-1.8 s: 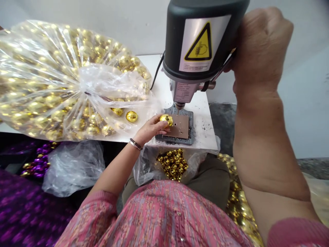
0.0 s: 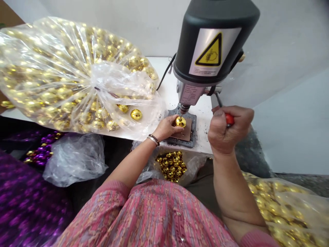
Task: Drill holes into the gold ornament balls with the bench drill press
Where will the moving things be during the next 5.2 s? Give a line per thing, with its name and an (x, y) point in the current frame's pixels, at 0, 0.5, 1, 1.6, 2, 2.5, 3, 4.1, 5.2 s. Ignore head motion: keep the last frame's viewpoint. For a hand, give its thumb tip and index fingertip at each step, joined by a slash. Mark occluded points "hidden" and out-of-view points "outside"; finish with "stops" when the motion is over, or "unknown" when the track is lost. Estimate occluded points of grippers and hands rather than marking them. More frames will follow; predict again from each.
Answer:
drill press lever with red knob: (228, 119) (227, 121) (250, 87) (262, 82) (261, 56) (256, 47) (252, 46) (233, 115) (251, 90)
gold ornament ball: (180, 123) (181, 122) (178, 143) hidden hidden hidden hidden hidden hidden
gold ornament ball: (136, 115) (136, 115) (136, 115) (141, 113) (152, 122) (170, 122) (177, 120) (181, 123) (176, 140)
left hand: (183, 129)/(182, 121) (183, 129)/(183, 119) (170, 128)/(170, 118) (145, 117)/(144, 109) (149, 112)/(155, 119) (172, 123)/(170, 117) (178, 126)/(177, 116) (180, 131)/(181, 116) (174, 142)/(178, 130)
right hand: (218, 112)/(216, 111) (216, 114)/(216, 114) (243, 74)/(243, 86) (242, 70)/(242, 82) (254, 31)/(249, 47) (249, 20)/(247, 41) (250, 16)/(247, 40) (219, 107)/(217, 108) unknown

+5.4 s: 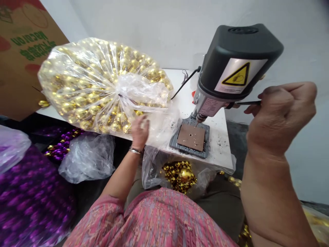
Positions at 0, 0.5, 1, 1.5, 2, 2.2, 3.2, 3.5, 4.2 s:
drill press lever with red knob: (278, 102) (278, 107) (282, 110) (281, 110) (287, 91) (281, 73) (278, 65) (266, 118) (247, 133)
gold ornament ball: hidden hidden (155, 117) (156, 113) (180, 128) (185, 128) (196, 132) stops
left hand: (147, 122)/(145, 118) (98, 95)/(118, 98) unknown
right hand: (266, 89)/(266, 98) (260, 95)/(258, 102) (269, 100)/(259, 108) (260, 101)/(257, 104) (270, 74)/(274, 88) (272, 51)/(282, 67) (269, 42)/(281, 58) (246, 108)/(253, 114) (239, 125)/(234, 123)

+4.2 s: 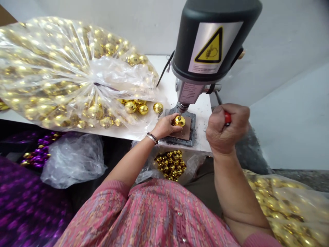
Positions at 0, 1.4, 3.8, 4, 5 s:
drill press lever with red knob: (226, 118) (256, 82) (223, 116) (223, 116) (226, 116)
gold ornament ball: (158, 108) (159, 109) (179, 121) stops
left hand: (181, 129)/(181, 116) (161, 109)/(161, 108) (181, 128)/(179, 119) stops
right hand: (219, 110)/(214, 109) (237, 70)/(235, 82) (212, 108)/(213, 110) (214, 110)/(214, 110) (217, 104)/(219, 108)

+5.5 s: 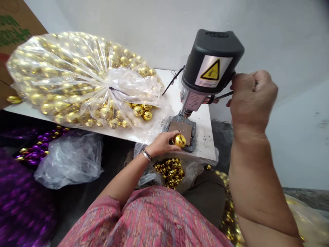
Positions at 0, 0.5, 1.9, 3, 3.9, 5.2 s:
drill press lever with red knob: (249, 86) (249, 90) (246, 69) (245, 68) (227, 121) (247, 96)
gold ornament ball: (148, 115) (149, 114) (177, 127) (181, 127) (181, 127) hidden
gold ornament ball: (138, 110) (138, 110) (138, 110) (138, 110) (138, 110) (149, 115)
left hand: (180, 149)/(181, 135) (147, 117)/(147, 112) (176, 133)/(177, 123) (183, 133)/(182, 124) (184, 134)/(183, 127) (147, 118)/(152, 109)
right hand: (238, 73)/(237, 87) (235, 77)/(234, 88) (239, 51)/(239, 67) (243, 50)/(241, 64) (217, 114)/(216, 115) (233, 85)/(232, 94)

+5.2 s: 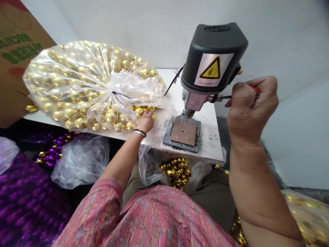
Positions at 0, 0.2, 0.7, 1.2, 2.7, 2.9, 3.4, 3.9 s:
drill press lever with red knob: (253, 92) (253, 92) (256, 75) (251, 65) (230, 121) (228, 124) (253, 94) (254, 92)
gold ornament ball: (152, 116) (152, 116) (168, 126) (177, 126) (186, 127) (186, 127) (184, 127) (182, 172)
left hand: (150, 119)/(154, 110) (151, 121)/(153, 113) (167, 123)/(170, 119) (180, 132)/(175, 122) (187, 135)/(186, 123) (187, 135)/(187, 123) (187, 135)/(186, 124) (155, 116)/(157, 113)
right hand: (237, 81)/(237, 90) (238, 83)/(237, 91) (242, 63)/(247, 76) (244, 48)/(240, 62) (214, 113)/(215, 115) (217, 118)/(217, 116) (236, 89)/(233, 97) (235, 84)/(237, 91)

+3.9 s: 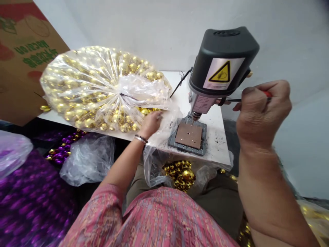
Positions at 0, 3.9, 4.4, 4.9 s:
drill press lever with red knob: (265, 96) (265, 75) (266, 73) (267, 71)
gold ornament ball: hidden hidden (167, 126) (183, 127)
left hand: (160, 117)/(163, 115) (159, 109)/(161, 105) (170, 122)/(171, 121) (187, 127)/(184, 121)
right hand: (245, 87)/(247, 94) (249, 66)/(241, 72) (258, 60)/(252, 70) (254, 55)/(259, 70)

